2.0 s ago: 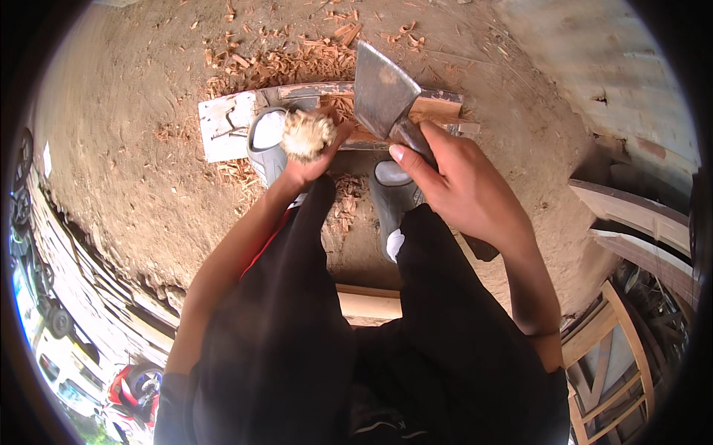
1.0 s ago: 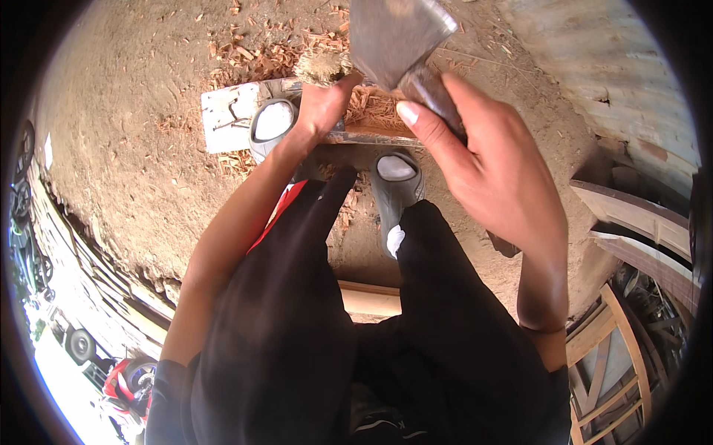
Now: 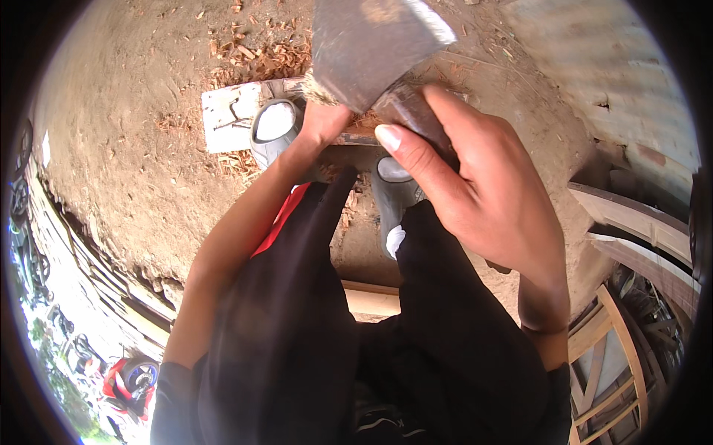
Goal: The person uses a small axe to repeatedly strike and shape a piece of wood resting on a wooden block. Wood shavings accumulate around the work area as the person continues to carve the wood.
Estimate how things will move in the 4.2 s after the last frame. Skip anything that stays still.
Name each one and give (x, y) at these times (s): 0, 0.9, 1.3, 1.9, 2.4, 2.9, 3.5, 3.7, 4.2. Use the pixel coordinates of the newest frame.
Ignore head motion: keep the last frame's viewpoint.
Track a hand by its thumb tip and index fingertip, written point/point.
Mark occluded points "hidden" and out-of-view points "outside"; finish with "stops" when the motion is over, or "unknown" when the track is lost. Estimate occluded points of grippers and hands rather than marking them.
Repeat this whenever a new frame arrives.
small axe with dark wooden handle: (371, 56) (357, 53) (367, 62) (382, 69) (378, 56) (376, 43) (372, 59) (359, 100) (430, 131)
chisel with frayed wooden handle: (319, 91) (328, 83) (322, 93) (319, 62) (317, 62) (330, 68) (329, 98) (321, 104) (300, 73)
left hand: (361, 90)/(362, 80) (369, 86)/(372, 74) (354, 96)/(354, 88) (350, 66)/(356, 72) (355, 70)/(355, 66) (367, 73)/(368, 62) (363, 106)/(367, 93) (365, 108)/(367, 98) (340, 65)/(335, 83)
right hand: (394, 136)/(413, 133) (380, 112)/(403, 109) (387, 118)/(418, 126) (404, 128)/(426, 128) (402, 116)/(426, 120) (373, 105)/(400, 103) (392, 127)/(411, 126) (386, 150)/(401, 137) (430, 168)/(434, 185)

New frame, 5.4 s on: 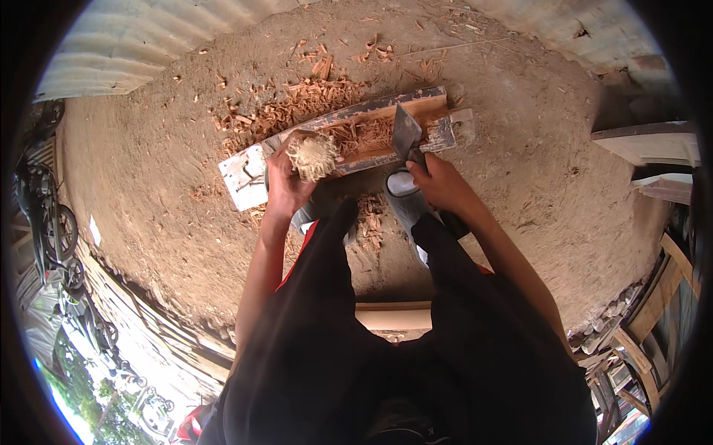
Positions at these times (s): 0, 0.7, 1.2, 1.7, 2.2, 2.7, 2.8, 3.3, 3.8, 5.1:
chisel with frayed wooden handle: (311, 155) (282, 140) (296, 139) (285, 144) (304, 140) (288, 139) (280, 141) (290, 145) (273, 163) (301, 163)
left hand: (322, 159)/(318, 141) (308, 121)/(298, 131) (324, 131)/(316, 123) (297, 146)/(306, 133) (320, 141)/(316, 121) (319, 132)/(314, 131) (314, 131)/(309, 131) (317, 135)/(315, 135) (306, 152)/(308, 149) (333, 149)/(332, 154)

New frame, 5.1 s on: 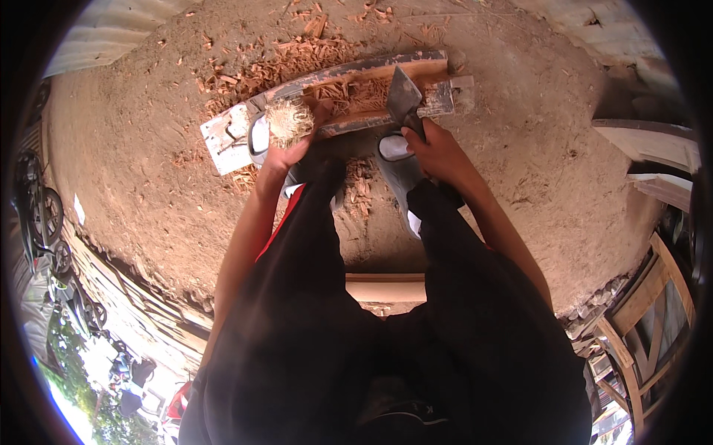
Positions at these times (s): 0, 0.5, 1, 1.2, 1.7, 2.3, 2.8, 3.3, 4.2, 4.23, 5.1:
small axe with dark wooden handle: (402, 100) (402, 100) (403, 100) (403, 100) (403, 99) (406, 97) (407, 99) (403, 44) (362, 79) (375, 88) (405, 85)
chisel with frayed wooden handle: (289, 121) (264, 135) (256, 127) (271, 127) (299, 105) (314, 99) (315, 108) (319, 88) (331, 113) (331, 114) (299, 88)
left hand: (325, 107)/(322, 113) (302, 119)/(301, 124) (293, 109)/(298, 105) (301, 110)/(306, 115) (326, 118)/(326, 100) (327, 115)/(340, 98) (325, 115)/(333, 105) (344, 109)/(346, 91) (351, 122)/(357, 103) (353, 123)/(358, 103) (331, 92)/(320, 81)
right hand: (405, 131)/(418, 141) (405, 131)/(417, 141) (406, 131)/(420, 141) (406, 132)/(417, 140) (408, 131)/(415, 138) (409, 131)/(415, 137) (409, 132)/(417, 140) (403, 97)/(412, 115) (369, 140)/(395, 129) (370, 147)/(394, 135) (419, 139)/(430, 150)

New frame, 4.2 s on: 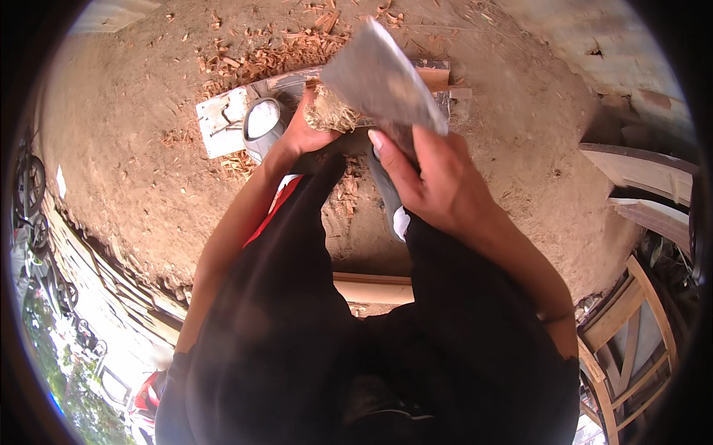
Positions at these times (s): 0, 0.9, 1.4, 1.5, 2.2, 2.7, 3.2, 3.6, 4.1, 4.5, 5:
small axe with dark wooden handle: (384, 87) (410, 88) (393, 82) (390, 81) (351, 79) (438, 94) (386, 103) (383, 68) (374, 101) (394, 91) (371, 67)
chisel with frayed wooden handle: (330, 109) (303, 80) (293, 81) (293, 76) (312, 107) (361, 171) (304, 78) (320, 83) (362, 168) (311, 66) (301, 74)
left hand: (350, 121)/(357, 102) (333, 87)/(324, 76) (330, 75)/(326, 77) (330, 73)/(325, 74) (351, 112)/(350, 90) (371, 161)/(366, 156) (337, 76)/(334, 74) (346, 84)/(345, 77) (363, 176)/(368, 159) (339, 71)/(337, 62) (330, 73)/(328, 69)
right hand: (374, 141)/(396, 133) (418, 140)/(426, 152) (401, 133)/(411, 148) (399, 131)/(409, 147) (348, 134)/(351, 105) (423, 149)/(427, 130) (380, 149)/(383, 129) (356, 124)/(360, 82) (367, 144)/(374, 130) (389, 139)/(398, 136) (361, 123)/(370, 116)

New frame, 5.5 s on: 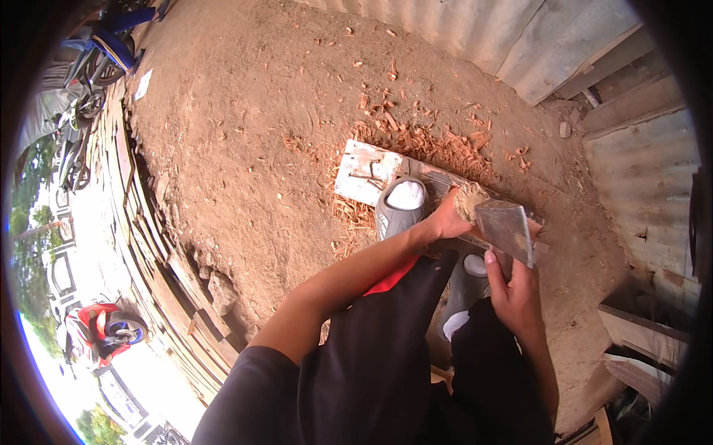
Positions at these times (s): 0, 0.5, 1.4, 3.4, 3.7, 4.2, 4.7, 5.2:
small axe with dark wooden handle: (504, 231) (504, 232) (503, 225) (493, 210) (526, 208) (526, 230) (538, 204) (514, 192)
chisel with frayed wooden handle: (470, 201) (463, 230) (439, 207) (435, 197) (413, 190) (440, 189) (461, 185) (459, 187)
left hand: (485, 220)/(491, 207) (477, 240)/(485, 226) (464, 219)/(470, 211) (464, 214)/(464, 205) (450, 199)/(448, 198) (469, 203)/(468, 200) (482, 203)/(486, 193) (485, 209)/(486, 198)
right hand: (491, 259)/(495, 246) (496, 263)/(501, 258) (504, 259)/(512, 253) (498, 243)/(505, 232) (524, 248)/(526, 251) (524, 268)/(526, 271) (534, 250)/(537, 248) (512, 235)/(519, 239)

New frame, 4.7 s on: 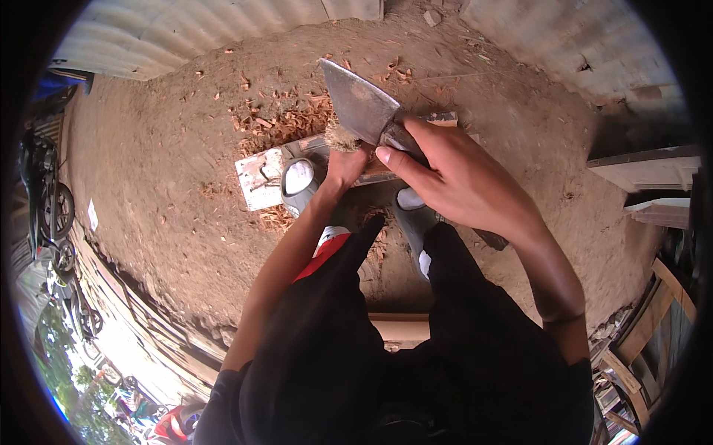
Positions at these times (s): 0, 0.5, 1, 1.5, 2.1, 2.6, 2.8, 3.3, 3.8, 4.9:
small axe with dark wooden handle: (364, 108) (344, 114) (363, 131) (360, 108) (364, 108) (367, 145) (369, 153) (374, 144) (353, 134) (350, 151)
chisel with frayed wooden handle: (342, 136) (341, 139) (330, 130) (341, 128) (355, 140) (353, 154) (353, 158) (349, 135) (351, 147) (346, 150)
left hand: (372, 138)/(373, 126) (378, 143)/(376, 131) (357, 132)/(360, 132) (375, 131)/(376, 120) (380, 142)/(380, 129) (382, 159)/(380, 142) (379, 161)/(379, 143) (378, 131)/(375, 131) (384, 142)/(381, 137) (385, 146)/(381, 142)
right hand: (389, 155)/(407, 150) (367, 155)/(390, 153) (382, 166)/(397, 160) (372, 152)/(392, 149) (383, 148)/(397, 141) (388, 178)/(401, 166) (391, 189)/(407, 179) (391, 185)/(401, 167) (371, 171)/(380, 155) (369, 184)/(382, 173)

